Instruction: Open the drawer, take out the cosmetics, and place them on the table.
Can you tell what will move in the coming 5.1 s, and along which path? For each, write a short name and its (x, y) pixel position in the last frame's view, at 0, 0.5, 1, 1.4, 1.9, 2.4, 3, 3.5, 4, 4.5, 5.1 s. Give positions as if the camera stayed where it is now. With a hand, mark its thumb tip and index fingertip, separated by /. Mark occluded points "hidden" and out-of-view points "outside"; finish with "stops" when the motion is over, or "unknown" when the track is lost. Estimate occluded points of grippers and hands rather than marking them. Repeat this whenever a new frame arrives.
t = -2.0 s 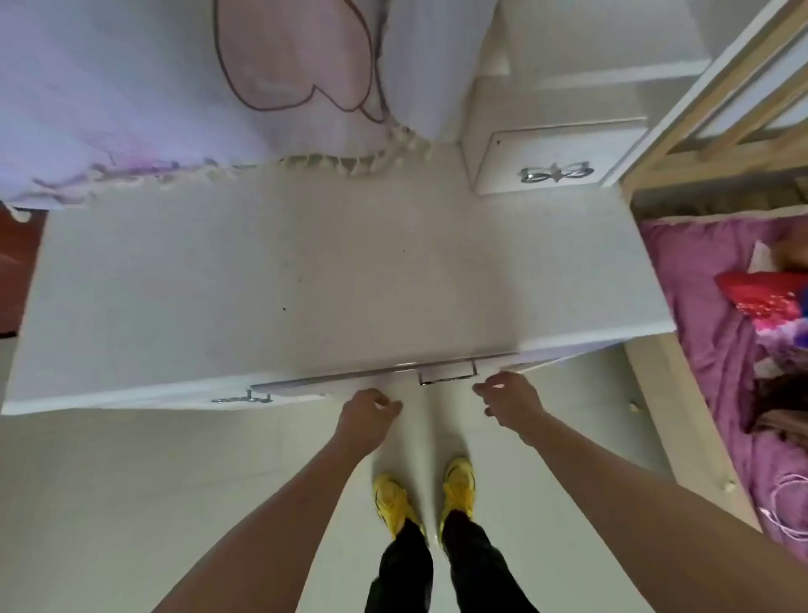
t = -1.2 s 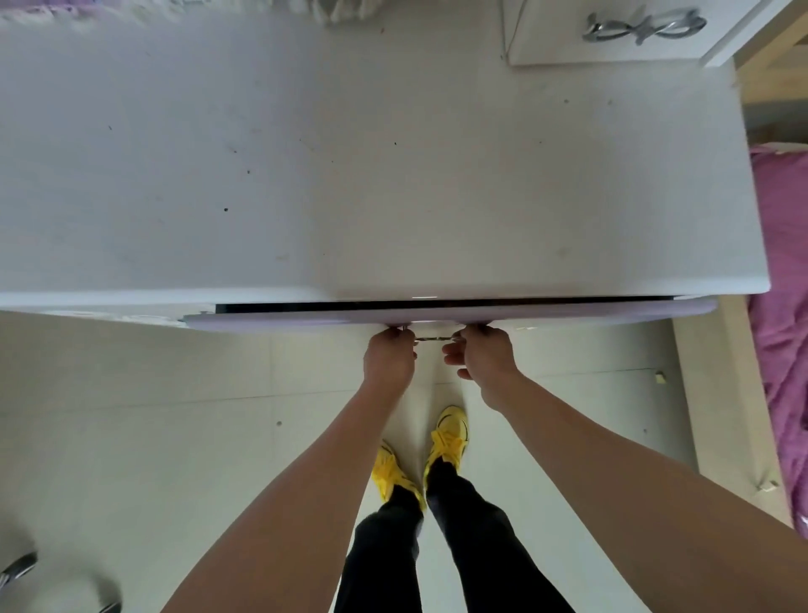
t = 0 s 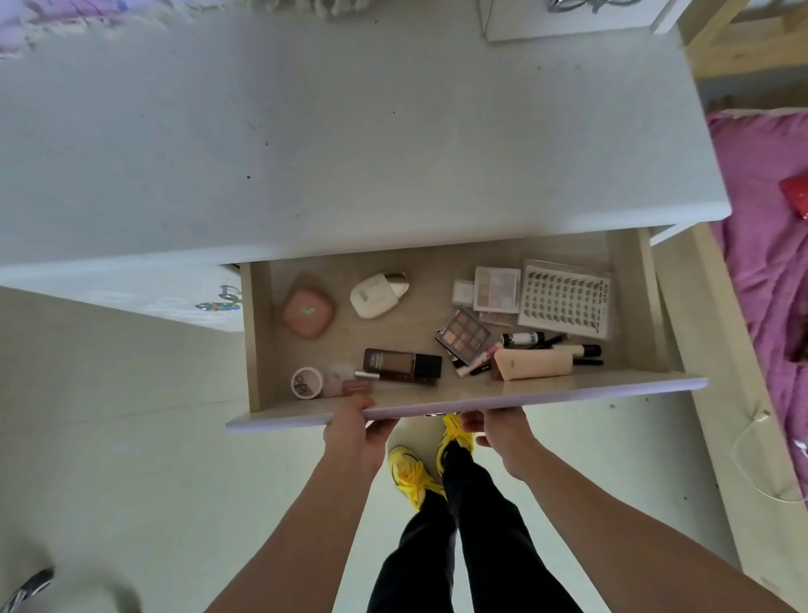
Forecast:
brown eyeshadow palette: (462, 335) (462, 335) (462, 335) (471, 328) (475, 333) (482, 306) (442, 197) (443, 177) (472, 176) stops
clear false eyelash tray: (564, 300) (564, 300) (564, 300) (556, 298) (562, 313) (621, 266) (595, 175) (568, 155) (573, 170) (603, 168) (605, 170)
left hand: (375, 401)/(368, 398) (386, 412)/(392, 428) (460, 351)/(457, 352) (474, 336)/(452, 311) (471, 331)/(464, 326) (475, 307)/(476, 301) (433, 210)/(426, 203) (425, 170)/(404, 172) (474, 191)/(468, 150) (468, 194)/(460, 155) (458, 351)/(447, 346)
right hand: (481, 409)/(464, 416) (491, 414)/(487, 422) (597, 331)/(592, 332) (558, 326)/(562, 266) (565, 315)/(566, 281) (641, 238)/(642, 225) (612, 177)/(614, 181) (609, 158)/(625, 179) (569, 185)/(613, 140) (607, 185)/(648, 153) (549, 316)/(551, 291)

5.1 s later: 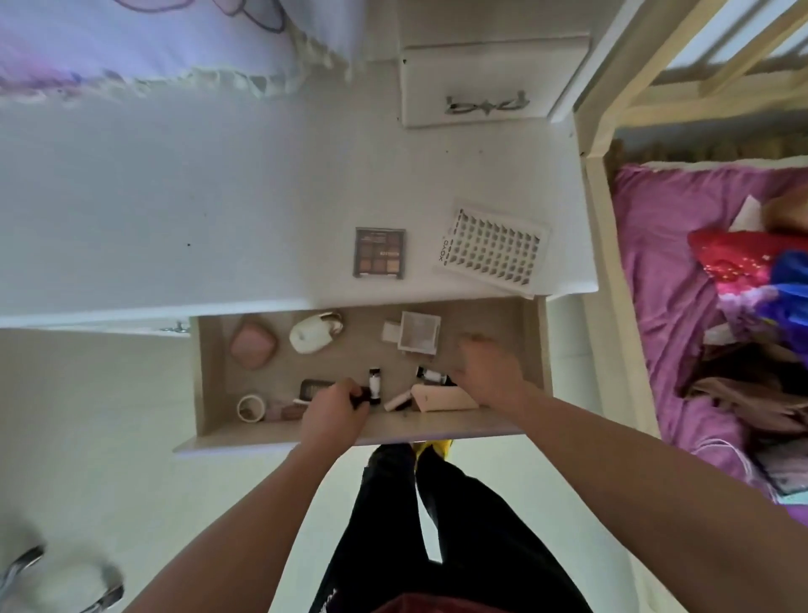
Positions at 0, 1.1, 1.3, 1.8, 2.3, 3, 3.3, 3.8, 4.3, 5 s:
white pastel eyeshadow palette: (419, 332) (470, 360) (474, 366) (389, 343) (312, 265) stops
small clear square case: (390, 332) (390, 332) (376, 338) (329, 358) (246, 276) (236, 272) stops
white oval bottle: (316, 332) (316, 332) (316, 332) (316, 332) (316, 332) (316, 332) (318, 332) (330, 362) (191, 359) (118, 268)
small mauve square palette: hidden hidden (424, 348) (424, 348) (424, 348) (424, 346) (424, 345) (419, 358) (304, 357) (187, 271)
left hand: (366, 400)/(360, 393) (398, 361)/(429, 330) (388, 361)/(403, 329) (340, 362)/(329, 340) (253, 273)/(236, 257) (284, 372)/(281, 364) (319, 350)/(303, 316) (330, 374)/(320, 357) (199, 372)/(174, 359) (105, 277)/(88, 261)
right hand: (447, 369)/(455, 344) (472, 366)/(487, 367) (476, 370)/(491, 371) (397, 340)/(402, 333) (310, 239)/(313, 232) (353, 349)/(362, 351) (418, 354)/(425, 325) (415, 360)/(427, 348) (296, 355)/(297, 339) (173, 254)/(174, 240)

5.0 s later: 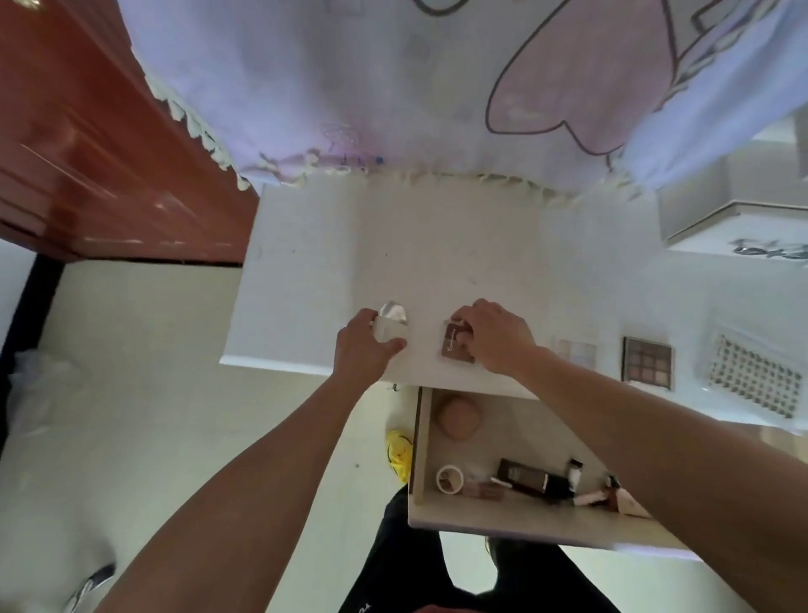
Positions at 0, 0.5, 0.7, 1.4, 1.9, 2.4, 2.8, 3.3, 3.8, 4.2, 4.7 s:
pink rounded compact: (460, 417) (460, 417) (460, 417) (463, 416) (466, 431) (403, 444) (292, 375) (282, 327) (287, 319) (277, 314) (279, 318)
foundation bottle with black cap: (534, 480) (534, 480) (534, 480) (525, 478) (526, 478) (527, 476) (406, 380) (330, 323) (330, 314) stops
left hand: (404, 339)/(380, 318) (410, 339)/(393, 314) (467, 416)/(461, 404) (473, 436)/(461, 401) (473, 444)/(469, 431) (418, 457)/(405, 428) (290, 373)/(272, 362) (264, 315)/(264, 307) (269, 316)/(260, 308) (255, 299)/(247, 299) (443, 424)/(437, 420)
right hand: (463, 327)/(454, 312) (485, 347)/(483, 332) (538, 427)/(537, 420) (544, 495)/(539, 466) (544, 491)/(541, 464) (534, 499)/(545, 486) (416, 400)/(419, 374) (331, 330)/(336, 298) (322, 312)/(329, 286) (334, 290)/(337, 251) (526, 388)/(529, 380)

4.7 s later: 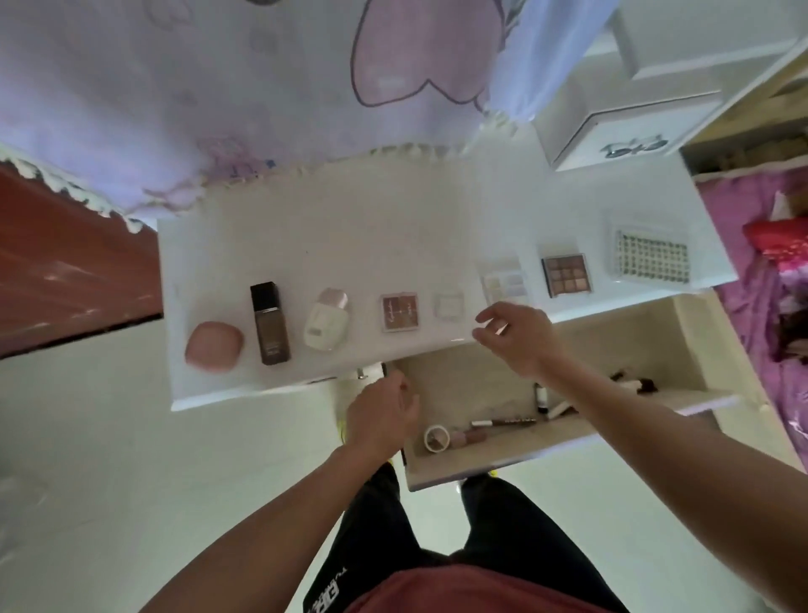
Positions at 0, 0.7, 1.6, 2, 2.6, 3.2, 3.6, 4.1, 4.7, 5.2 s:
small round white-rimmed jar: (437, 439) (442, 436) (482, 430) (487, 411) (331, 336) (215, 279) (217, 273) stops
peach cosmetic tube: hidden (594, 401) (563, 410) (567, 390) (424, 294) (266, 234) (260, 253) (253, 251) stops
left hand: (414, 392)/(409, 390) (446, 441)/(443, 436) (486, 424)/(479, 415) (493, 405)/(487, 397) (329, 323)/(321, 316) (208, 278)/(201, 268) (205, 268)/(199, 266) (368, 270)/(371, 265) (541, 402)/(527, 389) (547, 390)/(538, 377)
right hand: (475, 333)/(476, 325) (616, 400)/(604, 385) (574, 413)/(571, 401) (575, 391)/(575, 377) (435, 291)/(440, 285) (252, 218)/(268, 226) (259, 239)/(274, 239) (444, 240)/(447, 233) (632, 387)/(628, 383) (621, 391)/(613, 371)

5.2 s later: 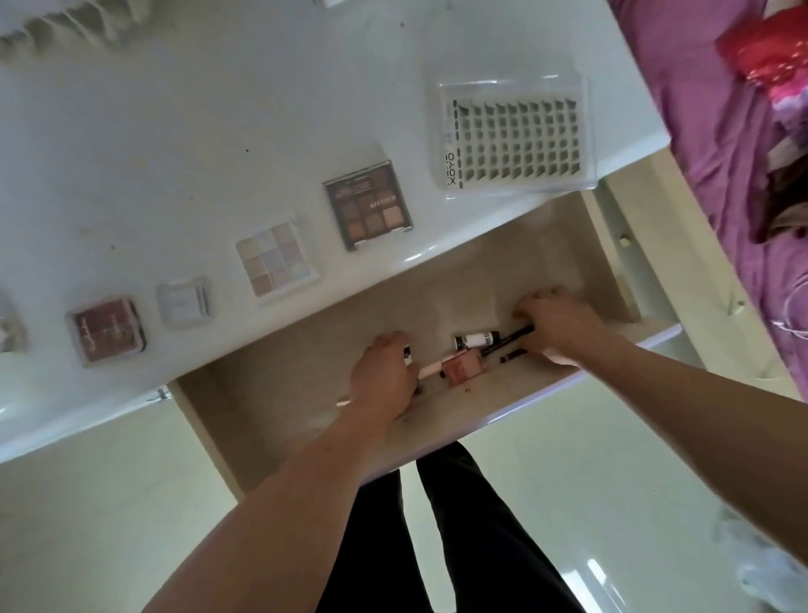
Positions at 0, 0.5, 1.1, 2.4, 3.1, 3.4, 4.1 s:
brown pencil with silver cap: (346, 402) (346, 402) (345, 398) (234, 371) outside outside outside
slim pink lip gloss: (432, 369) (432, 369) (421, 359) (250, 412) outside outside outside
white stick with black ends: (407, 356) hidden hidden (210, 429) outside outside hidden
white stick with black ends: (476, 340) (469, 335) (465, 351) (353, 311) (30, 175) (51, 144) (62, 160)
pink square blush case: (462, 367) (462, 367) (453, 374) (322, 335) (21, 209) (36, 194) (41, 202)
left hand: (412, 361)/(405, 342) (402, 363)/(400, 347) (420, 382)/(407, 361) (254, 414)/(209, 437) outside outside outside
right hand: (521, 337)/(514, 308) (468, 340)/(468, 328) (449, 367)/(459, 347) (326, 325)/(344, 337) (19, 187)/(54, 204) (24, 147)/(75, 143) (28, 173)/(56, 144)

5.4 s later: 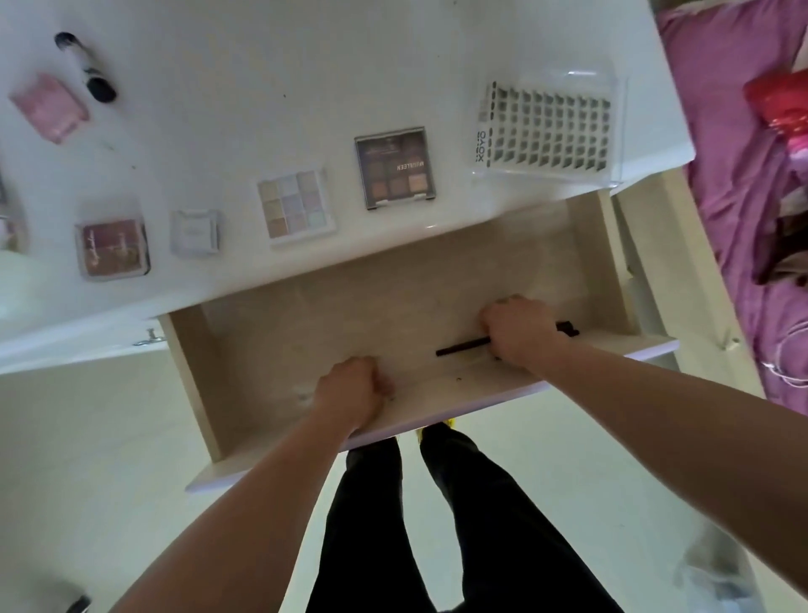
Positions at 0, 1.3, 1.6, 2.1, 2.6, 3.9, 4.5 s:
dusty pink lip tint: (381, 384) hidden hidden hidden hidden hidden outside
thin black makeup pencil: (463, 346) (539, 345) (549, 341) (490, 341) (221, 255) outside outside
long black eyeliner pencil: hidden (621, 253) (660, 271) (650, 267) (386, 156) (101, 33) (87, 28)
beige concealer with black cap: (566, 330) (634, 278) (663, 295) (655, 293) hidden (108, 79) (90, 64)
left hand: (392, 385)/(378, 384) (497, 350)/(502, 342) (532, 343)/(535, 341) (492, 353)/(487, 347) (230, 250)/(235, 262) outside (83, 234)/(83, 222)
right hand: (497, 331)/(491, 324) (615, 279)/(627, 276) (641, 302)/(643, 295) (622, 293)/(630, 296) (384, 190)/(399, 234) (128, 64)/(173, 54) (276, 188)/(283, 183)

